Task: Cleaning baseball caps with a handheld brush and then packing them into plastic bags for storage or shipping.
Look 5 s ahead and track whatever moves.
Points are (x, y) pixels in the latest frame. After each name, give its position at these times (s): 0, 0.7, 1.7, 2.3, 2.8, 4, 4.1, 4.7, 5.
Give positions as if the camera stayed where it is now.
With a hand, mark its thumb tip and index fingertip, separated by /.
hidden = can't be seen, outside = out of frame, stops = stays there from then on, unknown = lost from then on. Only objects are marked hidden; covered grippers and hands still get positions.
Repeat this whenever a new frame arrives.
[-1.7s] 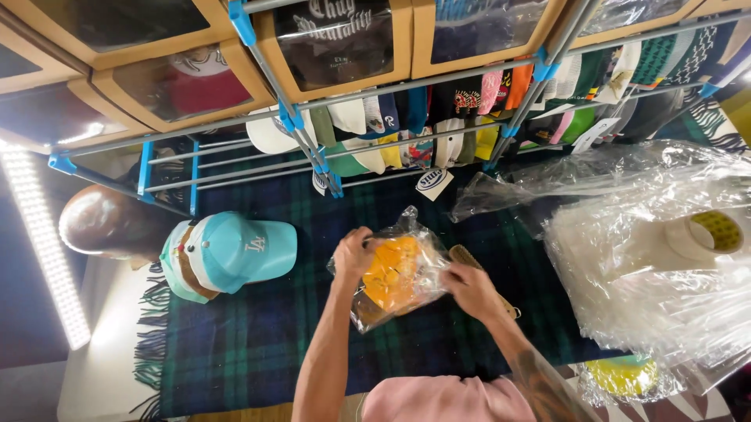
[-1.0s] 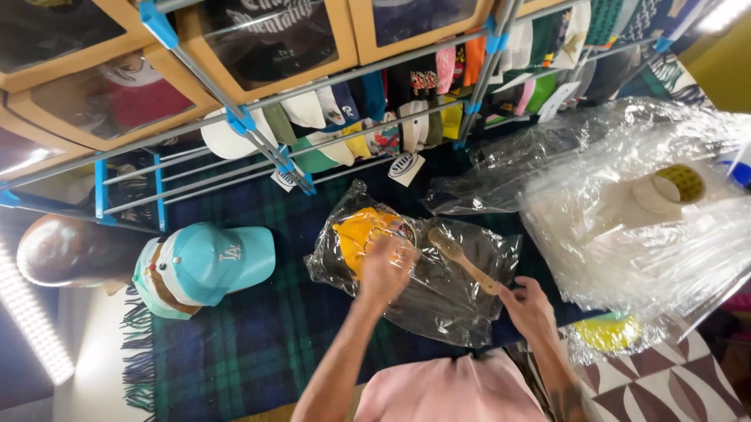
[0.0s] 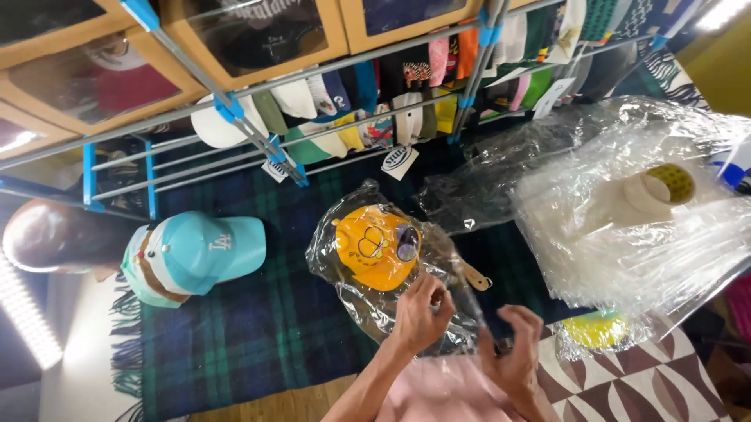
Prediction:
yellow and black Garfield cap: (375, 247) (375, 247) (369, 298) (392, 250) (388, 271) stops
clear plastic bag: (399, 275) (413, 272) (328, 310) (206, 410) (257, 297) (388, 271) (388, 271) (322, 342) (280, 349)
left hand: (443, 292)/(441, 300) (452, 299)/(451, 302) (205, 346)/(213, 357) outside (247, 414)/(263, 396) (329, 351)/(336, 346) (326, 354)/(336, 348) (218, 406)/(234, 388) outside/(128, 413)
right hand: (484, 325)/(500, 310) (467, 319)/(456, 322) (409, 264)/(405, 261) (424, 246)/(423, 236) (347, 313)/(347, 290) (442, 287)/(449, 287) (439, 290)/(442, 296) (324, 247)/(314, 242) (317, 197)/(313, 202)

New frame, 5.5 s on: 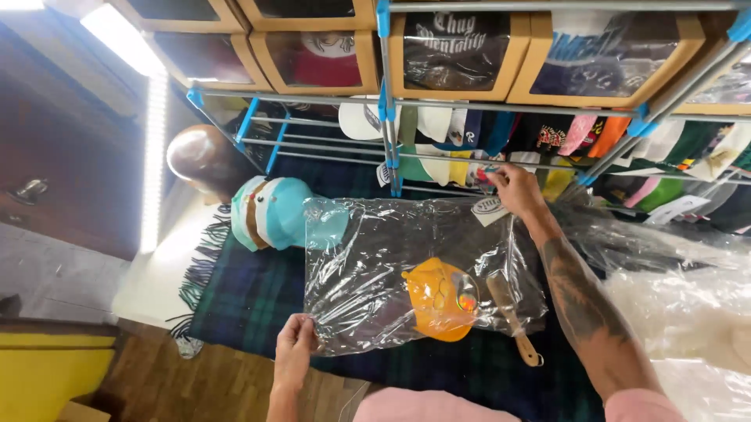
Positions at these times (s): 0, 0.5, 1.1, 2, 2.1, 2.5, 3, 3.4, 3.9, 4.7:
clear plastic bag: (420, 272) (462, 289) (432, 273) (433, 298) (439, 303) (521, 281) (682, 282) (746, 296) (718, 289) (718, 289)
left hand: (311, 323)/(317, 331) (369, 315)/(368, 305) (336, 322)/(325, 309) (459, 228)/(448, 236) (456, 217)/(450, 229) (528, 153)/(519, 161) outside outside/(747, 195) (710, 277)/(691, 248) (602, 261)/(565, 255)
right hand: (485, 180)/(489, 184) (387, 229)/(396, 198) (367, 197)/(364, 197) (514, 332)/(508, 330) (522, 346)/(512, 340) (646, 367)/(627, 331) outside outside outside (737, 274)/(744, 261)

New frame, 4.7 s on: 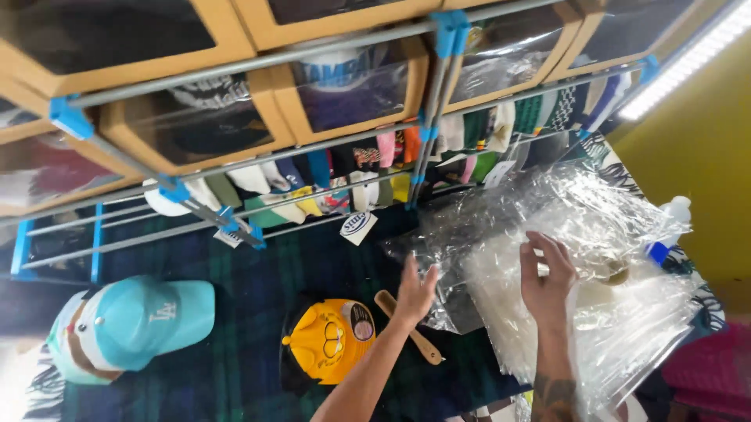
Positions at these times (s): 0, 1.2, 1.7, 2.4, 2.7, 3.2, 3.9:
yellow and black Garfield cap: (329, 340) (292, 337) (316, 319) (338, 316) (311, 328) (278, 335) (321, 331)
wooden handheld brush: (410, 328) (357, 348) (358, 317) (377, 325) (333, 368) (350, 388) (258, 334)
left hand: (437, 266)/(415, 263) (229, 349)/(243, 335) (308, 356)/(294, 344) (278, 355)/(280, 341) (289, 361)/(273, 337) (207, 395)/(235, 355) (251, 401)/(254, 337)
right hand: (527, 248)/(528, 236) (343, 379)/(340, 332) (337, 328)/(341, 323) (353, 335)/(358, 325) (328, 376)/(329, 358) (357, 404)/(355, 387) (281, 353)/(269, 314)

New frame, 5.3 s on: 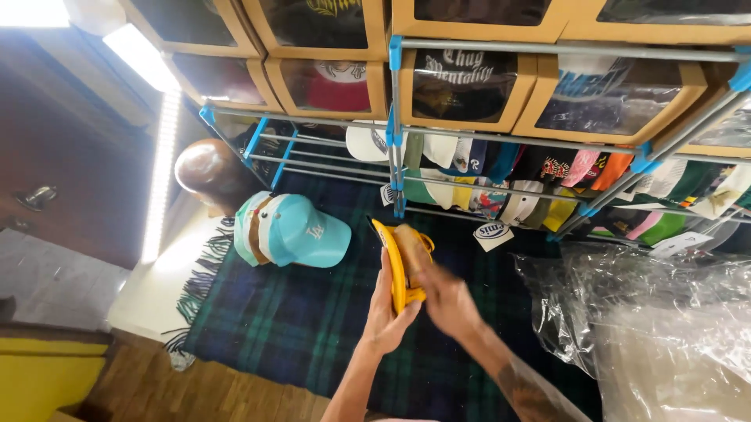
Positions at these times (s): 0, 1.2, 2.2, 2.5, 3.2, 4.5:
yellow and black Garfield cap: (401, 267) (370, 280) (402, 277) (393, 282) (382, 296) (379, 284)
wooden handheld brush: (415, 258) (453, 273) (399, 298) (405, 268) (433, 275) (420, 270)
left hand: (418, 306)/(388, 256) (329, 286)/(348, 271) (411, 326)/(395, 282) (404, 321)/(378, 281) (369, 312)/(371, 289) (348, 284)/(371, 269)
right hand: (425, 276)/(426, 242) (450, 299)/(451, 272) (425, 304)/(417, 280) (423, 289)/(419, 259) (437, 298)/(438, 272) (432, 289)/(434, 261)

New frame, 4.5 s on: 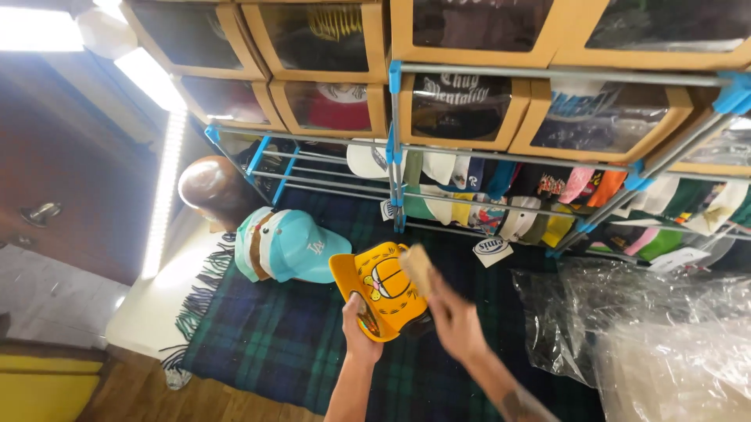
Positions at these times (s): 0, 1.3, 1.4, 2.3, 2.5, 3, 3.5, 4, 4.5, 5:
yellow and black Garfield cap: (383, 290) (365, 279) (355, 267) (418, 262) (411, 273) (467, 309) (451, 295) (446, 305) (449, 294) (423, 270)
wooden handheld brush: (422, 277) (440, 286) (460, 286) (433, 310) (456, 348) (442, 259) (469, 263) (510, 288) (515, 292) (471, 292)
left hand: (353, 289)/(375, 274) (316, 286)/(342, 266) (314, 286)/(337, 265) (417, 290)/(403, 253) (389, 280)/(401, 264) (433, 311)/(453, 312) (480, 337)/(433, 279) (370, 270)/(383, 254) (434, 314)/(398, 297) (413, 303)/(413, 295)
right hand: (435, 295)/(437, 268) (453, 303)/(447, 279) (466, 304)/(464, 280) (447, 334)/(446, 300) (462, 367)/(466, 336) (451, 282)/(450, 257) (466, 291)/(462, 263) (492, 307)/(496, 273) (492, 301)/(506, 281) (470, 308)/(486, 283)

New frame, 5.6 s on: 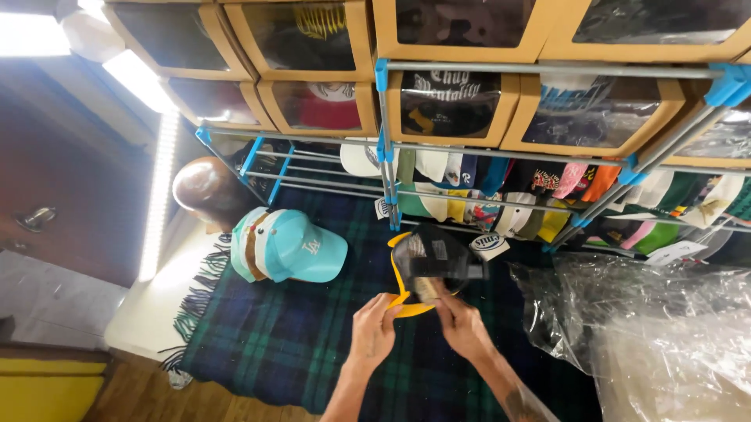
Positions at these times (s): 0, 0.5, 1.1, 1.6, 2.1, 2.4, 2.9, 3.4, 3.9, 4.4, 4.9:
yellow and black Garfield cap: (428, 270) (435, 270) (424, 266) (436, 252) (434, 259) (431, 261) (427, 252) (433, 244) (430, 277) (425, 280) (422, 270)
wooden handheld brush: (432, 291) (452, 323) (418, 312) (422, 338) (416, 315) (420, 309) (424, 301) (446, 270) (460, 238) (463, 238) (437, 297)
left hand: (398, 303)/(403, 300) (407, 314)/(395, 276) (391, 293)/(392, 291) (410, 292)/(422, 275) (405, 270)/(415, 257) (389, 275)/(390, 253) (403, 254)/(408, 251) (408, 260)/(412, 250) (403, 275)/(404, 283) (393, 275)/(394, 290) (349, 281)/(363, 271)
right hand: (440, 303)/(436, 284) (455, 289)/(439, 290) (427, 314)/(424, 288) (411, 305)/(396, 306) (409, 314)/(403, 293) (399, 312)/(394, 286) (440, 314)/(421, 296) (449, 295)/(436, 272) (448, 271)/(460, 242) (456, 262)/(476, 235) (438, 312)/(454, 284)

